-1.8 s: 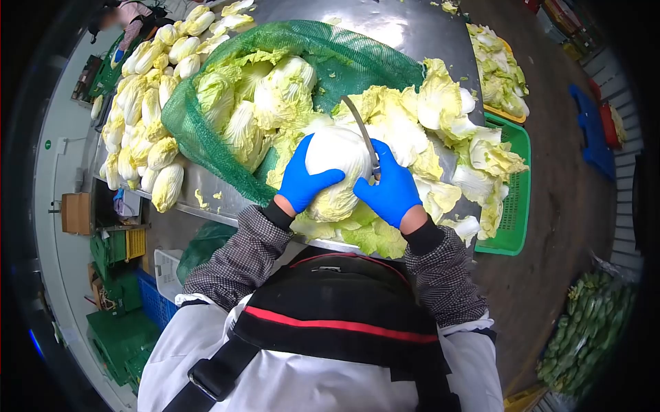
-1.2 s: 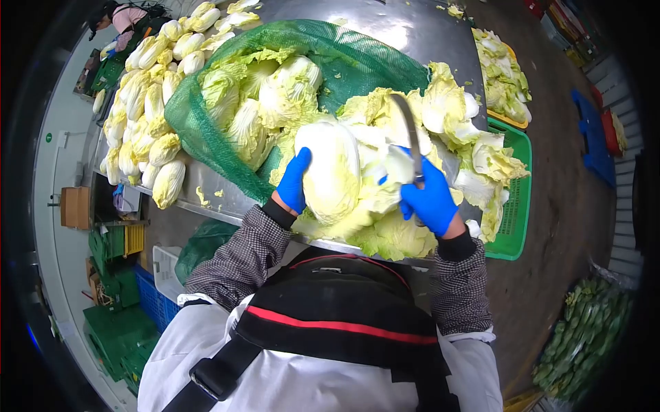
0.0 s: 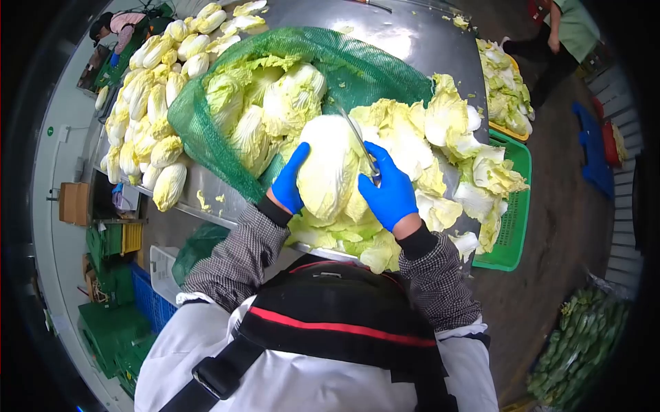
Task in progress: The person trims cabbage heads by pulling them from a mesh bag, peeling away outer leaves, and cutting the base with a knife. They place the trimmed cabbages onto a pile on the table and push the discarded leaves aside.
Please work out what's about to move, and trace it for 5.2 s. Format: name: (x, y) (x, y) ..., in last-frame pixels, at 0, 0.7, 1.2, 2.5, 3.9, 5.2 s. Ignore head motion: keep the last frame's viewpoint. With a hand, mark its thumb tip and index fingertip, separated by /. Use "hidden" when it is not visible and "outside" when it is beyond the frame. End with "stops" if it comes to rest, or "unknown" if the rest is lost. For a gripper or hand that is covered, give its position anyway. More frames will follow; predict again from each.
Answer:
curved knife: (360, 144) (364, 154) (410, 148) (431, 156) (342, 132) (383, 145)
napa cabbage head: (330, 168) (346, 173) (352, 181) (384, 193) (304, 189) (311, 175)
left hand: (302, 141)/(330, 141) (357, 185)/(323, 139) (340, 177)/(342, 150) (376, 211)/(371, 149) (285, 156)/(315, 153) (277, 141)/(317, 134)
right hand: (360, 178)/(367, 146) (363, 188)/(377, 162) (404, 179)/(418, 157) (413, 184)/(426, 161) (321, 177)/(337, 149) (374, 175)/(386, 152)

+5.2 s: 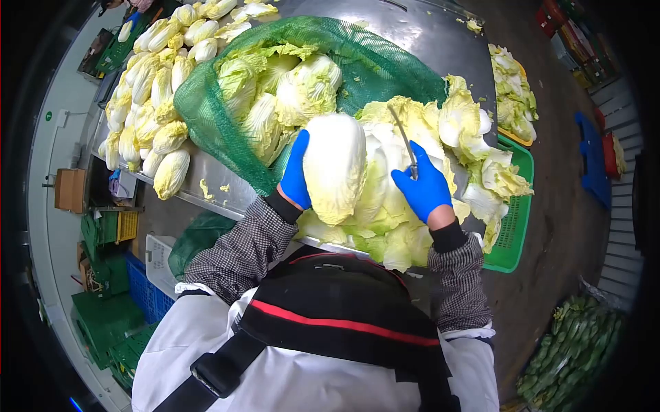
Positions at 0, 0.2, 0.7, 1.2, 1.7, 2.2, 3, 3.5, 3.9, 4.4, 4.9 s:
curved knife: (405, 142) (379, 137) (387, 131) (348, 110) (308, 92) (271, 78) (287, 206) (342, 184) (389, 166) (441, 146) (392, 137)
napa cabbage head: (334, 168) (351, 169) (354, 171) (321, 150) (281, 110) (167, 82) hidden hidden hidden hidden hidden
napa cabbage head: (308, 91) (308, 91) (308, 91) (308, 91) (308, 91) (308, 91) (308, 91) (308, 91) (308, 91) (314, 93) (338, 103)
heap of loose cabbage leaves: (394, 170) (394, 170) (394, 170) (394, 170) (394, 170) (394, 170) (400, 180) (440, 205) (501, 186) (495, 198) (495, 198)
left hand: (301, 130)/(341, 126) (333, 142)/(348, 131) (345, 147)/(343, 130) (288, 121)/(319, 116) (255, 113)/(252, 99) (156, 82)/(166, 75) (306, 144)/(310, 118) (426, 174)/(405, 139) (496, 176)/(491, 153) (319, 82)/(296, 77) (343, 95)/(323, 63)
right hand: (396, 172)/(407, 149) (370, 174)/(384, 147) (377, 173)/(388, 152) (345, 175)/(371, 128) (283, 146)/(308, 104) (262, 115)/(268, 111) (302, 222)/(309, 191) (384, 216)/(392, 203) (483, 203)/(487, 199) (432, 162)/(435, 154) (383, 154)/(388, 148)

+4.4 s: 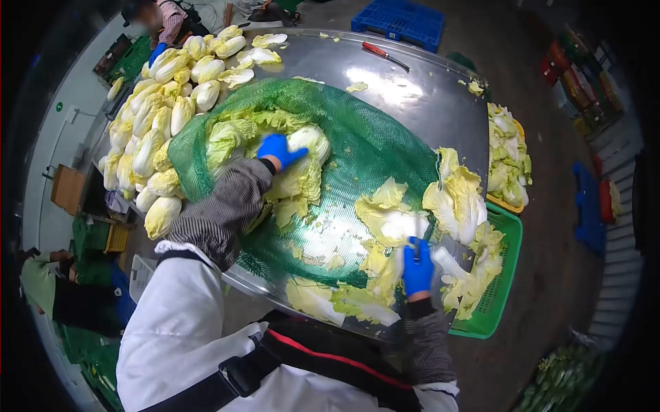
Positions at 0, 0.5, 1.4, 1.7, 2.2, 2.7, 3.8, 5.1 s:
curved knife: (418, 233) (369, 222) (440, 253) (415, 205) (404, 253) hidden (381, 240) hidden
napa cabbage head: (301, 163) (323, 176) (379, 199) (376, 196) (343, 239) (345, 238) (339, 254) (338, 241)
left hand: (305, 155)/(285, 144) (328, 171)/(313, 133) (373, 196)/(358, 165) (388, 181)/(353, 159) (335, 262)/(344, 207) (339, 261)/(345, 209) (315, 222)/(310, 193) (338, 254)/(334, 209)
right hand: (406, 249)/(410, 240) (357, 239)/(363, 232) (421, 270)/(424, 264) (405, 219)/(413, 212) (391, 276)/(394, 266) (371, 259)/(373, 256) (379, 262)/(381, 257) (375, 250)/(375, 249)

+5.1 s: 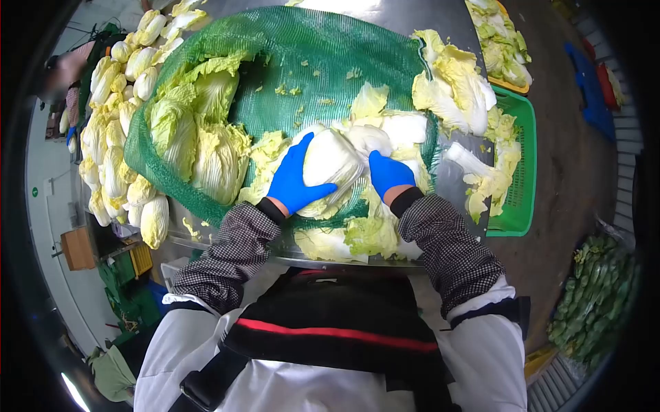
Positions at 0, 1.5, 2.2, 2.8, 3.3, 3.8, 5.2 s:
curved knife: hidden (359, 175) (355, 160) (326, 178) (326, 151) (357, 187) (316, 172)
napa cabbage head: (328, 170) (316, 200) (320, 205) (299, 198) (303, 202) (322, 195) (302, 197)
left hand: (332, 187)/(310, 136) (305, 212)/(291, 156) (301, 194)/(279, 151) (272, 185)/(262, 155) (281, 192)/(276, 148) (337, 219)/(304, 163) (303, 219)/(277, 153)
right hand: (376, 167)/(376, 165) (345, 211)/(365, 175) (332, 206)/(351, 170) (315, 212)/(327, 187) (315, 200)/(328, 163) (364, 212)/(362, 201) (317, 223)/(332, 180)

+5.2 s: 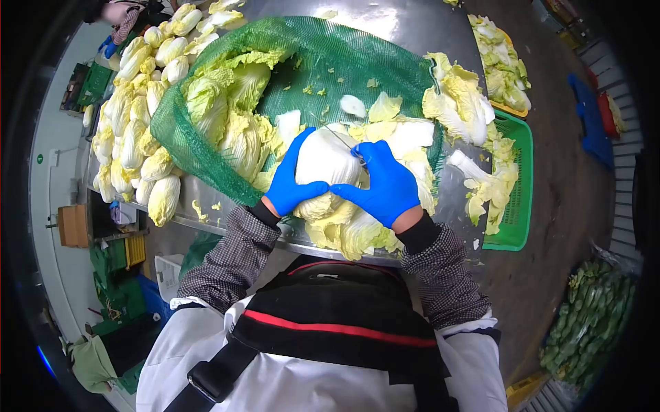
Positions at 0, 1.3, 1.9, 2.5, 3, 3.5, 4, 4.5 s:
curved knife: (345, 143) (410, 148) (343, 180) (390, 141) (383, 133) (439, 139) (377, 150) (377, 152)
napa cabbage head: (326, 172) (330, 184) (327, 182) (345, 187) (347, 178) (329, 167) (343, 184) (345, 187)
left hand: (327, 187)/(309, 131) (333, 200)/(304, 131) (325, 185)/(303, 135) (350, 193)/(328, 144) (328, 177)/(330, 133) (297, 155)/(306, 130) (342, 182)/(322, 135) (350, 195)/(323, 135)
right hand: (341, 187)/(358, 153) (396, 189)/(408, 157) (354, 210)/(366, 181) (380, 192)/(390, 170) (374, 181)/(393, 142) (432, 174)/(439, 162) (368, 193)/(384, 156) (377, 196)/(389, 149)

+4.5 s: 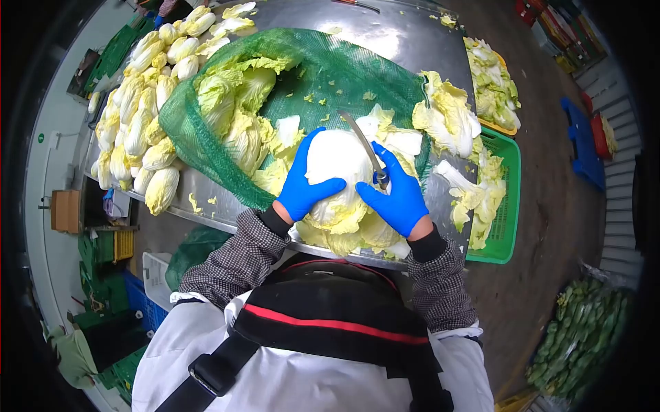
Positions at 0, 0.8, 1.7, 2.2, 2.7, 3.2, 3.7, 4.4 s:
curved knife: (367, 148) (397, 146) (321, 154) (315, 192) (378, 128) (378, 137) (379, 147) (378, 132)
napa cabbage head: (337, 177) (334, 180) (332, 154) (329, 154) (333, 151) (330, 170) (343, 178) (339, 199)
left hand: (342, 183)/(321, 131) (331, 175)/(326, 139) (331, 137)/(316, 127) (323, 136)/(315, 125) (291, 128)/(331, 122) (302, 156)/(328, 148) (344, 197)/(328, 132) (311, 185)/(343, 156)
right hand: (365, 187)/(378, 147) (386, 183)/(392, 155) (336, 186)/(348, 164) (343, 200)/(348, 186) (364, 170)/(367, 148) (408, 160)/(417, 150) (366, 191)/(376, 154) (362, 184)/(367, 150)

